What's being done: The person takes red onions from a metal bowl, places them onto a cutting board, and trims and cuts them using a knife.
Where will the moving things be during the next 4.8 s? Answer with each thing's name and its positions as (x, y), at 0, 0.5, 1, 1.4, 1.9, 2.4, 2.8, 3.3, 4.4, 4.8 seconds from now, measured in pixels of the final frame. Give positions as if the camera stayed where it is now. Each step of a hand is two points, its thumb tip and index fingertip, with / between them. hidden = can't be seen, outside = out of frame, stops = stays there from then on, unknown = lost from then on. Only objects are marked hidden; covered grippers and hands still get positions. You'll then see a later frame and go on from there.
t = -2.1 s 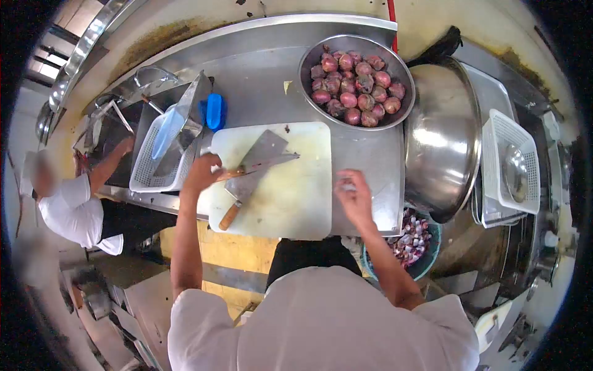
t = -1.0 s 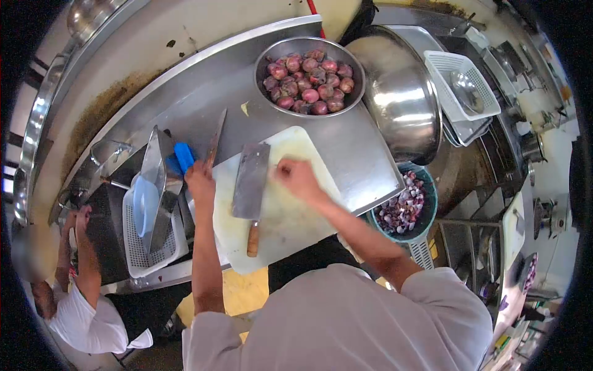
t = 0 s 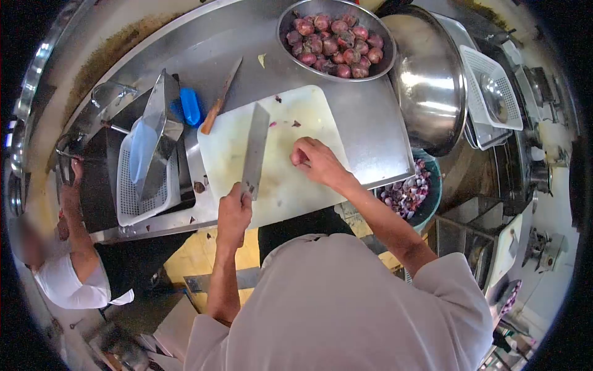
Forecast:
cleaver with wooden handle: (255, 158) (275, 180) (286, 158) (279, 166) (286, 179) (281, 164) (283, 169) (264, 167) (285, 171) (283, 180)
red onion: (298, 158) (297, 156) (308, 162) (307, 158) (305, 158) (316, 141) (312, 103) stops
red onion: hidden hidden hidden hidden hidden hidden (353, 56) (329, 119) (316, 168) (311, 164)
left hand: (249, 195)/(246, 195) (262, 224)/(258, 220) (275, 196)/(271, 191) (269, 205)/(265, 200) (273, 224)/(267, 218) (270, 200)/(266, 195) (271, 206)/(268, 208) (260, 205)/(257, 203) (274, 206)/(270, 199) (271, 218)/(267, 214)
right hand: (301, 163)/(299, 155) (299, 163)/(296, 154) (308, 172)/(310, 159) (309, 166)/(308, 151) (306, 164)/(305, 152) (318, 149)/(321, 140) (345, 57)/(356, 49) (316, 124)/(319, 107) (315, 176)/(317, 163) (308, 172)/(309, 159)

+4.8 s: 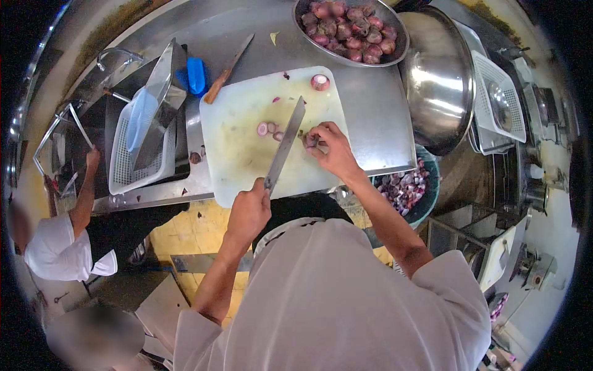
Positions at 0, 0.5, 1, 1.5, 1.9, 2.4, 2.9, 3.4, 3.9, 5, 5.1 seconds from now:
cleaver with wooden handle: (284, 150) (293, 153) (282, 150) (294, 152) (306, 142) (269, 139) (267, 147) (285, 147) (294, 151) (260, 146) (258, 147)
red onion: (313, 142) (311, 142) (323, 144) (321, 136) (320, 138) (326, 101) stops
red onion: hidden hidden hidden hidden hidden hidden (367, 47) (308, 145) stops
left hand: (267, 192)/(263, 187) (276, 198)/(273, 190) (270, 187)/(266, 183) (274, 196)/(270, 191) (284, 189)/(282, 181) (263, 181)/(260, 180) (261, 184)/(257, 186) (268, 190)/(266, 185) (277, 200)/(273, 194) (254, 186)/(250, 181) (252, 185)/(247, 181)
right hand: (310, 149)/(312, 136) (312, 150)/(310, 136) (323, 151)/(330, 140) (320, 143)/(321, 128) (320, 146)/(321, 131) (347, 77)/(353, 66) (370, 50)/(367, 42) (307, 155)/(308, 138) (306, 153)/(305, 136) (300, 150)/(291, 132) (303, 151)/(295, 135)

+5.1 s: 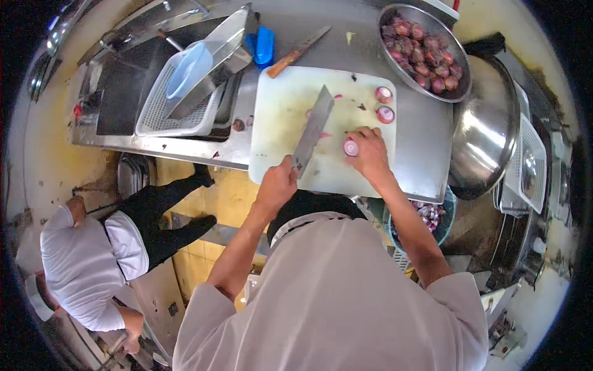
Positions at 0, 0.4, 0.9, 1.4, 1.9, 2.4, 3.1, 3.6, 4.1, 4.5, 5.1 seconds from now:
cleaver with wooden handle: (311, 135) (314, 137) (324, 155) (340, 134) (339, 150) (321, 143) (318, 145) (329, 128) (321, 135) (325, 155) (341, 136)
red onion: (352, 147) (341, 142) (346, 143) (349, 152) (387, 133) stops
red onion: hidden hidden hidden hidden hidden (427, 66) (340, 133) (347, 140) (346, 139) (349, 141) (354, 150)
left hand: (294, 171)/(290, 166) (297, 173)/(293, 168) (296, 197)/(292, 192) (317, 171)/(316, 165) (315, 180)/(313, 180) (301, 176)/(299, 176) (292, 188)/(288, 182) (307, 164)/(305, 156) (296, 172)/(291, 168) (296, 199)/(292, 192) (314, 175)/(315, 167)
right hand: (351, 154)/(348, 136) (341, 153)/(347, 135) (344, 151)/(347, 134) (349, 161)/(357, 143) (420, 97)/(433, 86) (408, 69)/(418, 54) (339, 139)/(341, 123) (346, 151)/(354, 135) (347, 148)/(350, 130) (350, 147)/(351, 133) (354, 162)/(363, 148)

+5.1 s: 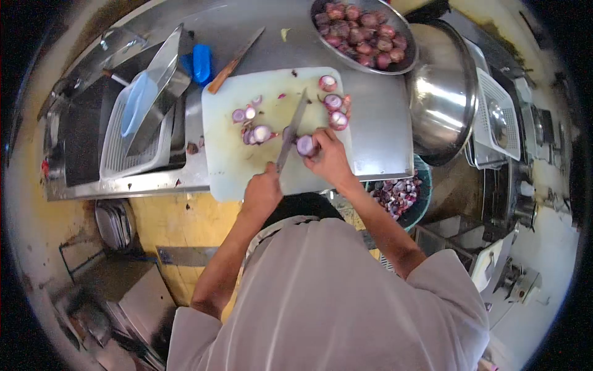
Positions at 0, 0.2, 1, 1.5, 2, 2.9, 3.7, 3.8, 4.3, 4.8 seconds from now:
cleaver with wooden handle: (291, 135) (277, 140) (264, 137) (261, 132) (275, 148) (270, 144) (280, 139) (263, 140) (254, 139) (267, 150)
red onion: (307, 146) (338, 141) stops
red onion: hidden hidden (361, 32) (294, 136) (295, 138) (296, 139) (307, 147) (301, 134) (300, 78) (300, 78)
red onion: hidden hidden hidden hidden hidden hidden hidden hidden (333, 31) (321, 52)
left hand: (273, 181)/(272, 173) (264, 178)/(261, 173) (254, 176)/(250, 177) (247, 176)/(244, 173) (255, 197)/(251, 190) (250, 188)/(246, 186) (263, 174)/(260, 173) (254, 177)/(250, 179) (250, 179)/(247, 181) (256, 189)/(252, 192)
right hand: (310, 157)/(315, 142) (337, 155)/(343, 141) (355, 37)/(364, 22) (295, 146)/(293, 126) (296, 147)/(292, 129) (297, 149)/(298, 130) (306, 154)/(311, 137) (301, 141)/(307, 123) (325, 44)/(327, 34) (328, 52)/(316, 41)

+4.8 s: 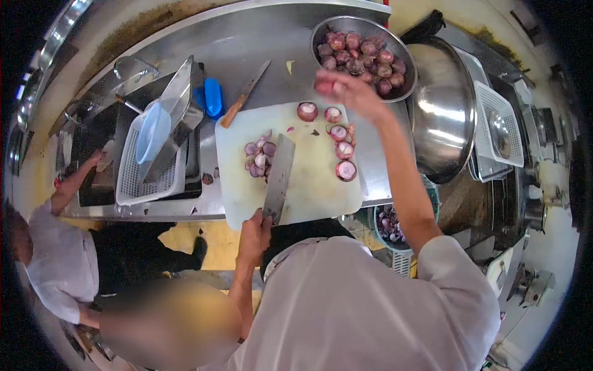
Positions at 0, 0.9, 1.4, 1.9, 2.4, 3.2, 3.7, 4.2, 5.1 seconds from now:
cleaver with wooden handle: (279, 182) (284, 178) (276, 179) (287, 191) (295, 172) (272, 176) (272, 176) (274, 179) (280, 174)
red onion: (324, 86) (297, 171) (306, 169) (305, 173) (304, 175) (316, 129) stops
red onion: hidden hidden hidden hidden hidden (363, 87) (340, 120) (298, 171) (309, 177)
left hand: (270, 218)/(266, 221) (272, 223)/(269, 219) (267, 215)/(263, 214) (271, 237)/(266, 234) (282, 216)/(280, 213) (266, 214)/(261, 211) (266, 213)/(262, 213) (262, 224)/(258, 220) (269, 212)/(266, 210)
right hand: (331, 88)/(319, 77) (298, 179)/(296, 164) (306, 179)/(306, 161) (305, 178)/(305, 165) (306, 183)/(308, 170) (365, 84)/(366, 78) (340, 135)/(337, 110) (301, 180)/(298, 164) (309, 183)/(313, 168)

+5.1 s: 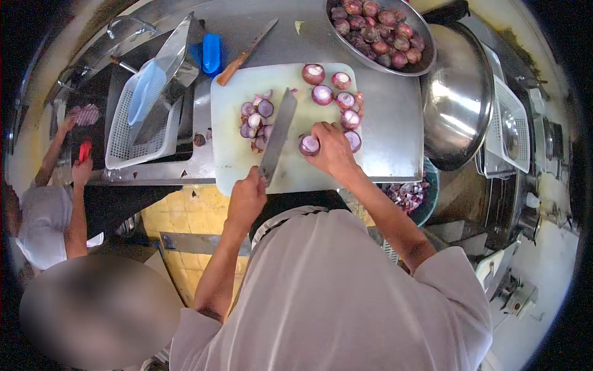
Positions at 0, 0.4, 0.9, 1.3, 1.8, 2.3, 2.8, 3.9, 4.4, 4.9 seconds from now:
cleaver with wooden handle: (277, 139) (276, 143) (277, 161) (288, 139) (280, 136) (272, 140) (271, 137) (266, 131) (279, 152) (285, 131)
red onion: (309, 145) (300, 140) (297, 139) (301, 145) (331, 114) stops
red onion: hidden hidden hidden hidden hidden (395, 40) (296, 137) (296, 140) (299, 141) (316, 146)
left hand: (263, 180)/(259, 177) (260, 189)/(256, 187) (258, 214)/(255, 210) (275, 183)/(271, 180) (267, 179)/(263, 181) (262, 179)/(260, 178) (256, 183)/(253, 179) (255, 174)/(252, 172) (264, 204)/(261, 198) (273, 173)/(269, 170)
right hand: (309, 152)/(315, 135) (301, 152)/(302, 134) (296, 151)/(297, 132) (303, 156)/(307, 137) (383, 68)/(384, 52) (399, 43)/(399, 32) (299, 147)/(294, 132) (299, 151)/(298, 130) (298, 147)/(298, 134) (318, 159)/(321, 141)

